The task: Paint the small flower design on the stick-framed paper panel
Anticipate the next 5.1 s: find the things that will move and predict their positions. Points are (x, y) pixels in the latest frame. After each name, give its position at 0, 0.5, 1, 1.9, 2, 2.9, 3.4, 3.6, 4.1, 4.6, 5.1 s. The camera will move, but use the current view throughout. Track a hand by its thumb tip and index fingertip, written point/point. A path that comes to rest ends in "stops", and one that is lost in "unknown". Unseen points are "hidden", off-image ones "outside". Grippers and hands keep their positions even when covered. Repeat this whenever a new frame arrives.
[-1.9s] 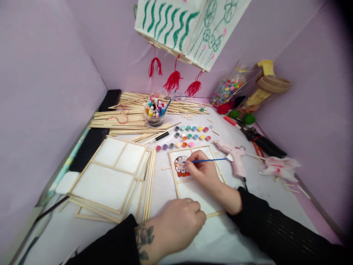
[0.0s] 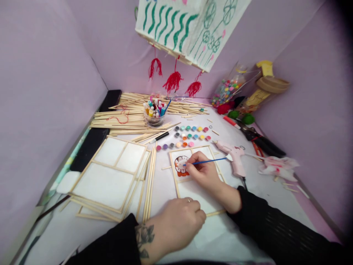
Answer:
blue paintbrush: (205, 161) (249, 147) (205, 158) (219, 145) (218, 137) (197, 134) (199, 133) (200, 133) (212, 142) (204, 169) (203, 169)
right hand: (187, 165)/(189, 166) (219, 143)/(222, 144) (187, 159)/(188, 163) (199, 145)/(199, 149) (200, 139)/(202, 142) (189, 139)/(188, 140) (190, 139)/(188, 138) (190, 140)/(189, 138) (195, 147)/(197, 147) (190, 167)/(187, 168) (188, 166)/(185, 166)

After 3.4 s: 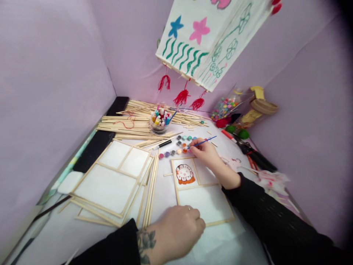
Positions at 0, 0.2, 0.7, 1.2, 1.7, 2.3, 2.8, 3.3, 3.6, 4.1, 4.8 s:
blue paintbrush: (201, 143) (202, 143) (214, 152) (206, 177) (205, 177) (203, 176) (203, 177) (205, 178) (202, 176) stops
right hand: (192, 148)/(190, 147) (192, 149)/(191, 147) (198, 155)/(200, 156) (192, 174)/(189, 175) (191, 173)/(188, 173) (191, 172)/(188, 174) (190, 174)/(187, 175) (191, 174)/(188, 176) (190, 173)/(187, 174) (191, 173)/(188, 174) (189, 174)/(186, 176)

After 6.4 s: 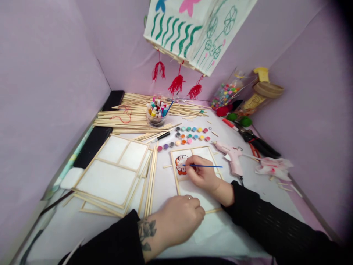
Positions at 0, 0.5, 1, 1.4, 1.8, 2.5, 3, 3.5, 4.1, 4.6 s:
blue paintbrush: (201, 166) (206, 159) (213, 158) (205, 130) (194, 132) (210, 131) (201, 164) stops
right hand: (189, 166)/(186, 168) (190, 161)/(190, 163) (196, 157)/(194, 158) (195, 136)/(193, 136) (190, 137)/(187, 138) (197, 137)/(196, 138) (187, 161)/(187, 164) stops

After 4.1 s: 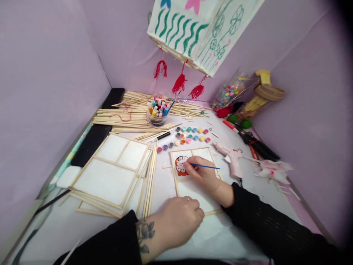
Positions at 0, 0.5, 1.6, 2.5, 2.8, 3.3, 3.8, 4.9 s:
blue paintbrush: (199, 165) (199, 165) (201, 165) (199, 165) (199, 165) (213, 159) (199, 125) (194, 126)
right hand: (186, 163)/(186, 166) (186, 163)/(185, 166) (187, 162)/(187, 165) (186, 162)/(185, 166) (186, 162)/(186, 166) (195, 157)/(195, 160) (190, 131)/(191, 134) (188, 127)/(191, 132)

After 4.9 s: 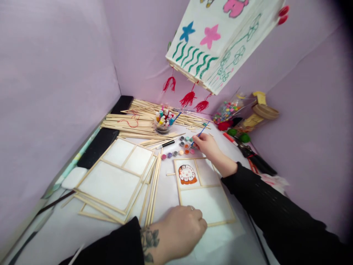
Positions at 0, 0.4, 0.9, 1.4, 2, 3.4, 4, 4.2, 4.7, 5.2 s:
blue paintbrush: (199, 136) (214, 150) (206, 173) (203, 173) (204, 172) stops
right hand: (193, 137)/(195, 142) (203, 152)/(202, 155) (195, 172)/(192, 173) (192, 173)/(190, 174) (193, 172)/(191, 173) stops

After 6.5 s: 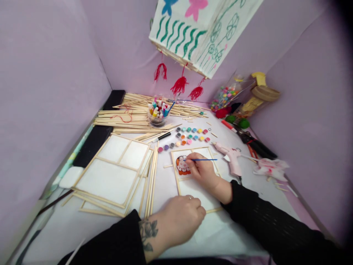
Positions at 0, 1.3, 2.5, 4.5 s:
blue paintbrush: (199, 160) (199, 160) (200, 165) (241, 154)
left hand: (200, 217)/(197, 219) (200, 216)/(197, 219) (200, 217)/(197, 218) (201, 160)/(200, 147)
right hand: (188, 160)/(186, 161) (189, 162)/(186, 163) (188, 166)/(185, 168) (230, 154)/(226, 155)

